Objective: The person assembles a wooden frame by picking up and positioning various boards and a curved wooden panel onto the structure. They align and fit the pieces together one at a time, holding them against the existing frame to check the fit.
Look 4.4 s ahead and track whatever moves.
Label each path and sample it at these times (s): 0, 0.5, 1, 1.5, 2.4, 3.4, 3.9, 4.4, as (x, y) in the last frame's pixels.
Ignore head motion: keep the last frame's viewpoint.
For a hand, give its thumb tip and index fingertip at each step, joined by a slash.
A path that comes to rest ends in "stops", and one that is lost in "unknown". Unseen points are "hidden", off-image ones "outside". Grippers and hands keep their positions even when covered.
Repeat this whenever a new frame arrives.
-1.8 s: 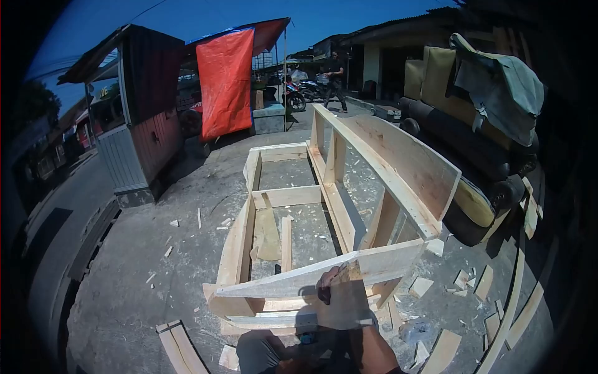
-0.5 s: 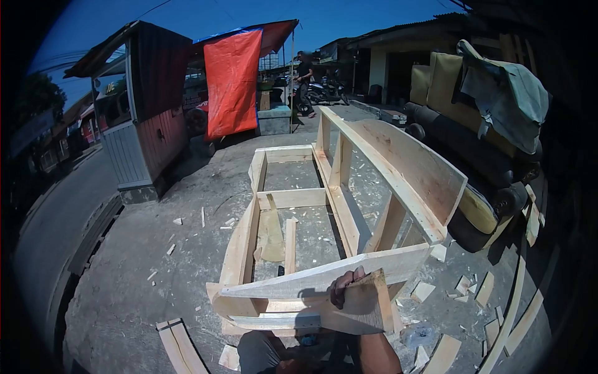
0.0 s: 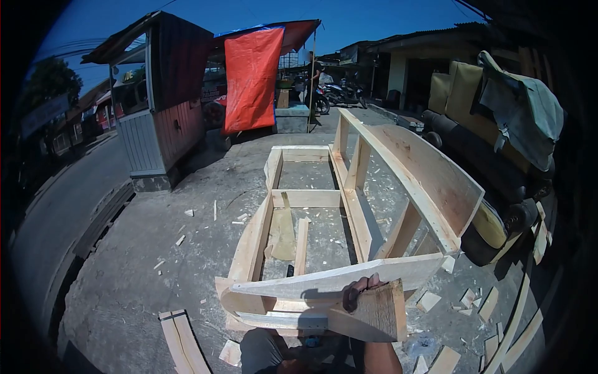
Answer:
tapered wooden board: (370, 312) (368, 315) (367, 318) (368, 318) (365, 321) (415, 357) (464, 358) (447, 346)
left hand: (317, 372)/(310, 366) (318, 373)/(311, 363) outside/(310, 367) (319, 373)/(310, 356) (316, 373)/(305, 365) (312, 369)/(307, 365) (356, 263)/(357, 256) (356, 257)/(344, 267)
right hand: (374, 275)/(353, 296) (373, 274)/(353, 296) (368, 278)/(352, 291) (373, 275)/(352, 296) (368, 277)/(352, 296) (443, 315)/(416, 333) (491, 325)/(475, 335) (449, 320)/(429, 328)

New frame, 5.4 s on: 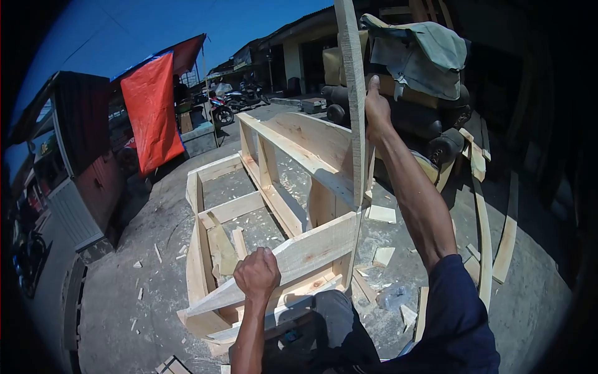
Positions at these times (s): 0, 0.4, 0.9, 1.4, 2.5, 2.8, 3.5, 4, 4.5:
tapered wooden board: (355, 98) (368, 106) (369, 107) (366, 110) (344, 99) (346, 101) (345, 101) (340, 97) (334, 99)
right hand: (376, 74)/(354, 91) (386, 84)/(364, 104) (387, 86)/(364, 100) (386, 83)/(361, 100) (361, 77)/(350, 96) (362, 79)/(351, 97) (361, 77)/(349, 98) (355, 74)/(346, 91) (347, 73)/(339, 92)

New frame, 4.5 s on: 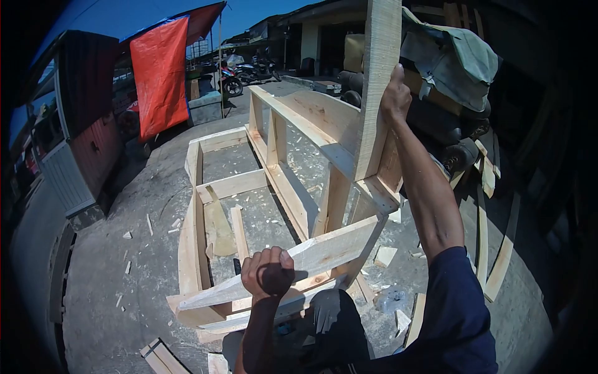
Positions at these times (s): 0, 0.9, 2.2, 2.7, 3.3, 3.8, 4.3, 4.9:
tapered wooden board: (377, 86) (374, 97) (347, 165) (289, 210) (294, 185) (299, 182) (295, 192) (295, 198)
left hand: (282, 250)/(279, 255) (282, 250)/(279, 256) (194, 264)/(175, 248) (204, 258)/(194, 253) (207, 203)/(200, 197) (216, 200)/(210, 192) (216, 223)/(211, 217) (221, 231)/(220, 225)
right hand: (400, 62)/(382, 80) (374, 83)/(386, 76) (387, 214)/(381, 178) outside (339, 327)/(336, 322) stops

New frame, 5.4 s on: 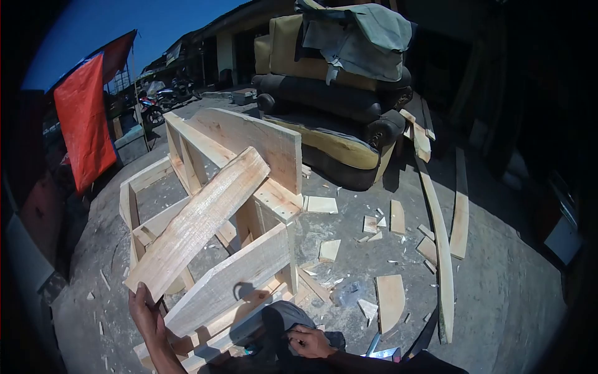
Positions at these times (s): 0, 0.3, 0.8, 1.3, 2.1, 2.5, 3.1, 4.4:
tapered wooden board: (198, 223) (199, 224) (185, 231) (179, 239) (188, 233) (192, 229) (194, 245) (217, 239)
left hand: (139, 281)/(139, 273) (139, 282)/(138, 272) (139, 279)/(139, 271) (135, 276)/(144, 274) (135, 277)/(143, 274) (135, 277)/(143, 273) (129, 303)/(123, 285) (135, 307)/(124, 289)
right hand: (293, 338)/(287, 333) (292, 338)/(288, 334) (271, 238)/(267, 218) (257, 176)/(265, 144) (280, 139)/(283, 125) (281, 139)/(283, 127) (275, 130)/(282, 127) (301, 185)/(303, 176)

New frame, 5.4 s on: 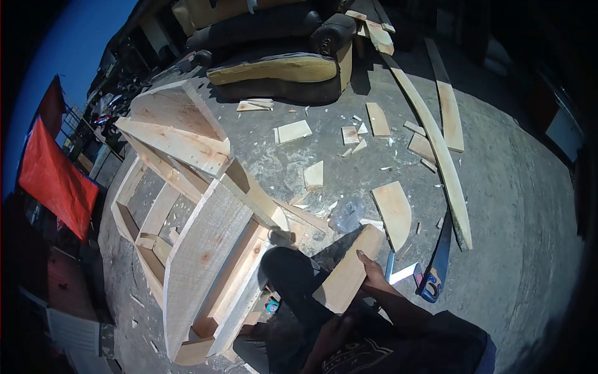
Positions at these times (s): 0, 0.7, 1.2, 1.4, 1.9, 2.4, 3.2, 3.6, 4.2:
tapered wooden board: (350, 269) (363, 193) stops
curved wooden panel: (393, 213) (393, 209) (354, 199) (257, 185) (160, 180) (164, 179) (160, 183) (177, 163) (157, 183)
left hand: (348, 317)/(347, 309) (342, 311)/(350, 309) (312, 264)/(299, 233) (271, 247)/(248, 218) (172, 249)/(162, 237) (182, 252)/(168, 242) (170, 262)/(171, 257) (179, 248)/(174, 242) (172, 267)/(171, 261)
right hand: (358, 247)/(352, 249) (391, 228)/(412, 227) (359, 213)/(359, 200) (303, 248)/(302, 204) (212, 137)/(217, 114) (217, 130)/(219, 112) (217, 133)/(221, 117) (234, 112)/(237, 100) (218, 133)/(220, 118)

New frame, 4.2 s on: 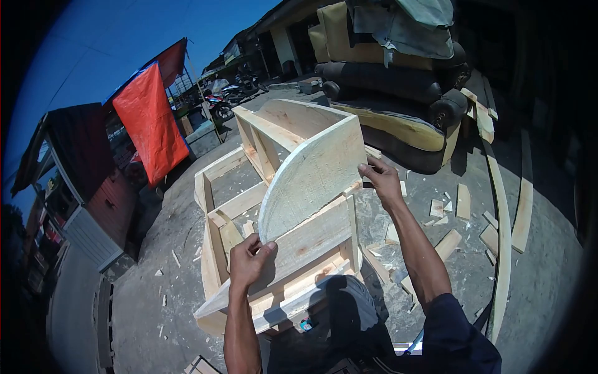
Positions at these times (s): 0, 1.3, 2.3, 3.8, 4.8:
right hand: (359, 163)/(361, 153) (365, 165)/(364, 157) (375, 161)/(375, 155) (306, 355)/(303, 349) (292, 250)/(302, 218)

